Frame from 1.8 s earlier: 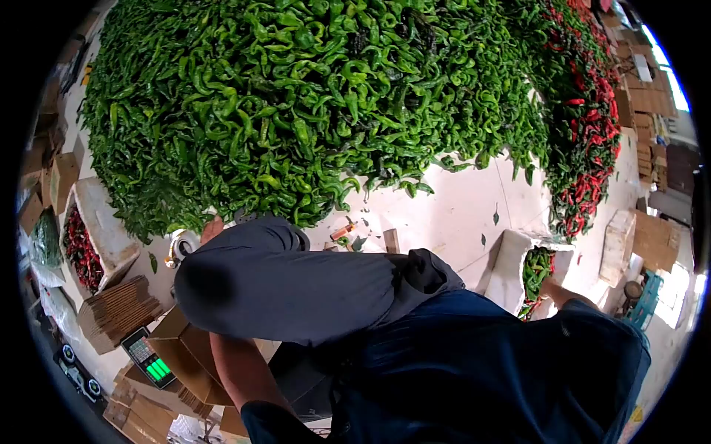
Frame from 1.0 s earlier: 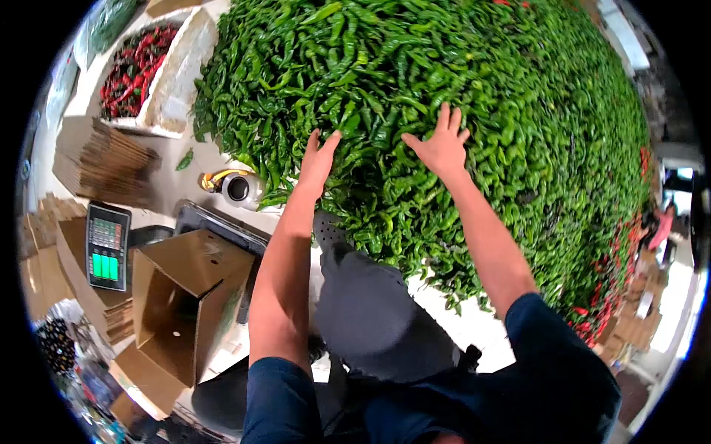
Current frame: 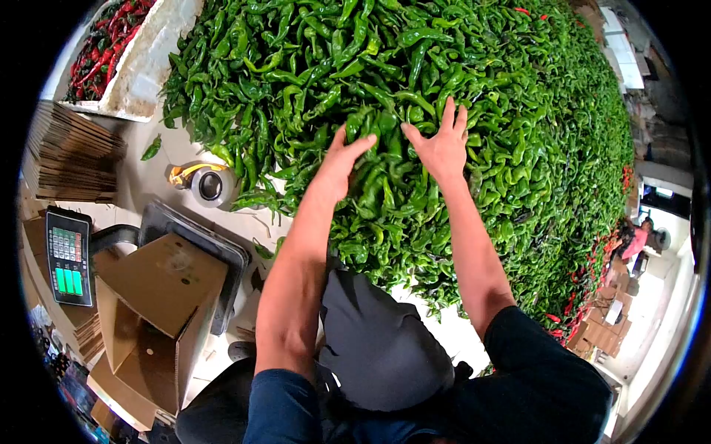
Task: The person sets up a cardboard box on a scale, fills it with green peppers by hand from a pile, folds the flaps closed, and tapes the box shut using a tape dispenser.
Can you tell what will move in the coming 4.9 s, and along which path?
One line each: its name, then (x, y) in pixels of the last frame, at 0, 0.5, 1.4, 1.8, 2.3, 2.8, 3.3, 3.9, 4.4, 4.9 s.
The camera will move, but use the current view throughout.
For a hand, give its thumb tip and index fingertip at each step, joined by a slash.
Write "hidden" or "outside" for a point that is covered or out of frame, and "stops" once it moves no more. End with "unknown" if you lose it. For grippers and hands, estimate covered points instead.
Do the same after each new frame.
large bunch of green peppers: (386, 135) (389, 129) (415, 165) hidden (90, 383) (126, 349) (135, 336) (149, 333) (165, 321) (165, 321)
left hand: (376, 139)/(358, 123) (389, 157)/(367, 143) (415, 267)/(371, 160) unknown
right hand: (406, 128)/(454, 99) (398, 143)/(422, 112) (434, 226)/(501, 187) unknown

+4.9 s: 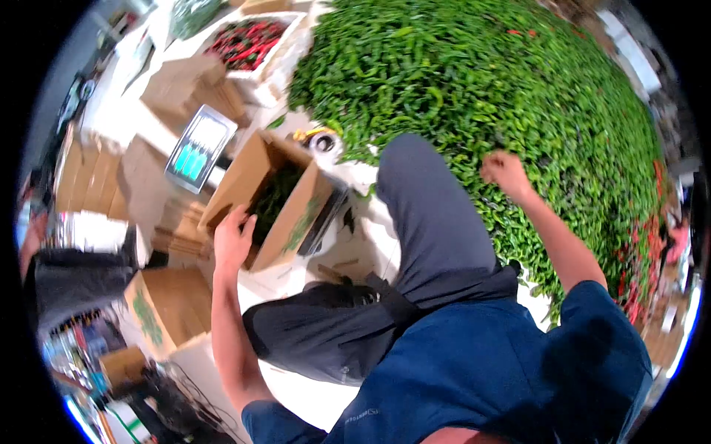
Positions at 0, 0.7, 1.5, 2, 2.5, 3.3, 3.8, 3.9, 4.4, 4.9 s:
handful of green peppers: hidden hidden hidden hidden (359, 147) (360, 133) (368, 137) (368, 135) (247, 132) hidden
left hand: (252, 218)/(243, 208) (384, 201)/(389, 202) (331, 264)/(327, 263) (368, 195)/(356, 197) (368, 163)/(360, 167) (362, 138)/(342, 136) (362, 131)/(357, 134) (362, 133)/(356, 133) (253, 130)/(256, 122) (295, 137)/(281, 131)
right hand: (487, 163)/(483, 165) (513, 389)/(514, 390) (473, 215)/(468, 212) (376, 188)/(375, 184) (379, 145)/(375, 133) (366, 140)/(375, 125) (362, 128)/(362, 136) (363, 129)/(363, 136) (256, 138)/(248, 107) (311, 101)/(305, 95)

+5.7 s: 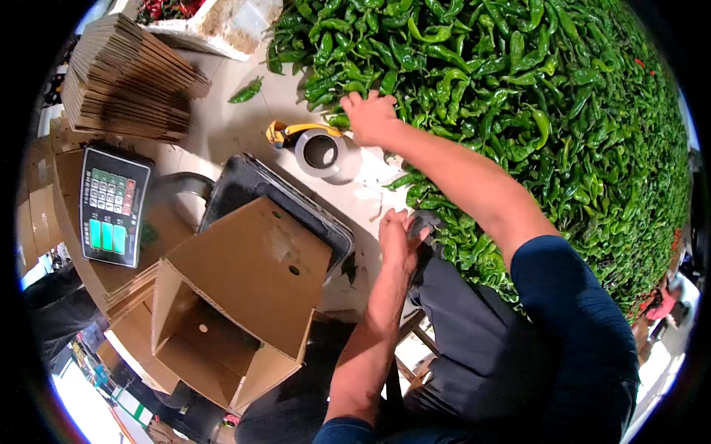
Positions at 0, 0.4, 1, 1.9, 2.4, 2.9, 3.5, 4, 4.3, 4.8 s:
handful of green peppers: (353, 122) (400, 168) (400, 184) outside hidden hidden hidden hidden hidden hidden
left hand: (405, 215)/(402, 217) (393, 187)/(393, 185) (381, 171)/(398, 166) outside/(164, 443) (374, 396)/(366, 373) (396, 170)/(369, 150) (389, 182)/(379, 170) (340, 180)/(309, 192) (336, 177)/(308, 188) (331, 178)/(312, 190)
right hand: (359, 134)/(348, 102) (406, 154)/(381, 146) (407, 208)/(383, 167) outside (470, 253)/(494, 203) (494, 211)/(522, 171) (468, 146)/(484, 151) (496, 140)/(498, 140) (496, 166)/(494, 159) (487, 171)/(483, 163)

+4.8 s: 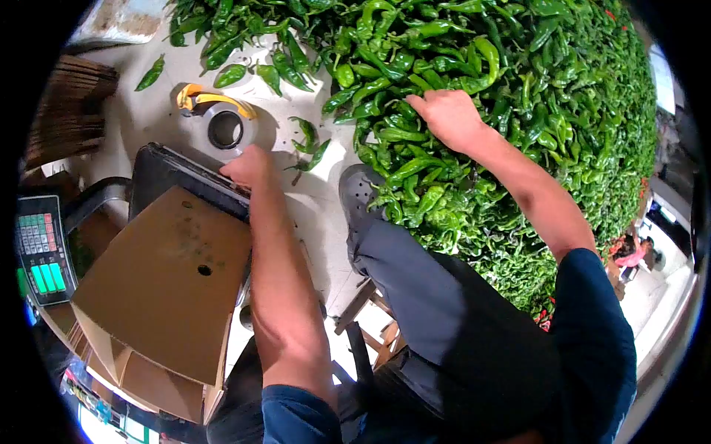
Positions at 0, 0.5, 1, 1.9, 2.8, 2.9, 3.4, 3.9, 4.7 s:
small bunch of curved green peppers: (310, 145) (310, 145) (310, 145) (310, 145) (341, 159) (364, 159) (363, 152) (338, 159) (166, 392)
green pepper leaf: hidden hidden hidden hidden (405, 160) (412, 160) (469, 247) hidden hidden
left hand: (247, 148)/(230, 166) (279, 147)/(265, 158) (277, 143)/(234, 162) (284, 153)/(259, 151) (359, 173)/(348, 164) (374, 175)/(369, 160) (376, 176)/(370, 163) (356, 174)/(347, 167) (174, 408)/(147, 393)
right hand: (428, 114)/(422, 105) (425, 110)/(423, 103) (407, 150)/(402, 146) (398, 163)/(395, 157) (429, 166)/(425, 159) (431, 164)/(427, 157) (478, 253)/(476, 254) (485, 294)/(483, 287) (468, 348)/(467, 345)

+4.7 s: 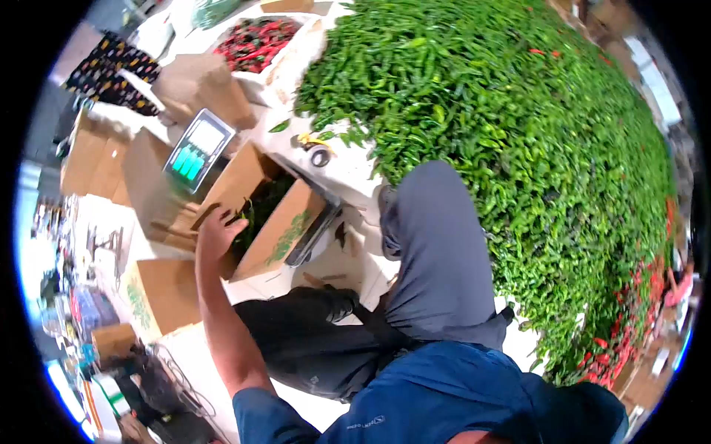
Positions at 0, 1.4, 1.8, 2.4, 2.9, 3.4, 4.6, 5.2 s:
bunch of green peppers with a dark one: hidden hidden hidden hidden (443, 190) (447, 196) (454, 157) (290, 97)
left hand: (239, 220)/(228, 209) (331, 251)/(325, 239) (352, 240)/(345, 226) (397, 190)/(393, 180) (417, 160)/(409, 166) (438, 195)/(417, 171) (448, 175)/(448, 142) (301, 134)/(259, 68)
right hand: (495, 367)/(495, 366) (507, 418)/(505, 420) (514, 391)/(512, 391) (497, 184)/(508, 209) (473, 191)/(489, 206) (467, 198)/(474, 209) (445, 177)/(476, 156) (294, 124)/(331, 60)

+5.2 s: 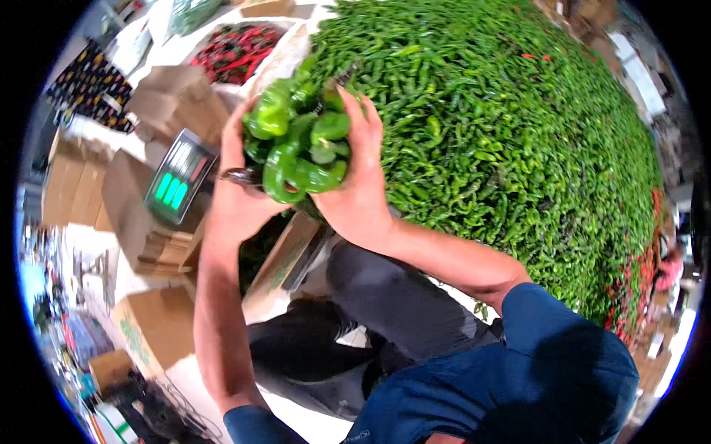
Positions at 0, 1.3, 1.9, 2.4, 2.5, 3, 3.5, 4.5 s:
handful of green peppers: hidden hidden (412, 190) (401, 170) (402, 173) (400, 176) (403, 178) (411, 138)
left hand: (309, 182)/(251, 97) (253, 275)/(259, 256) (380, 225)/(375, 217) (386, 159)/(364, 151) (385, 154)/(367, 155) (386, 159)/(372, 158) (404, 177)/(388, 165) (414, 155)/(401, 127)
right hand: (299, 168)/(345, 91) (440, 261)/(434, 239) (440, 213)/(449, 195) (419, 178)/(437, 152) (418, 184)/(436, 160) (413, 187)/(433, 164) (398, 198)/(419, 173) (417, 167)/(416, 122)

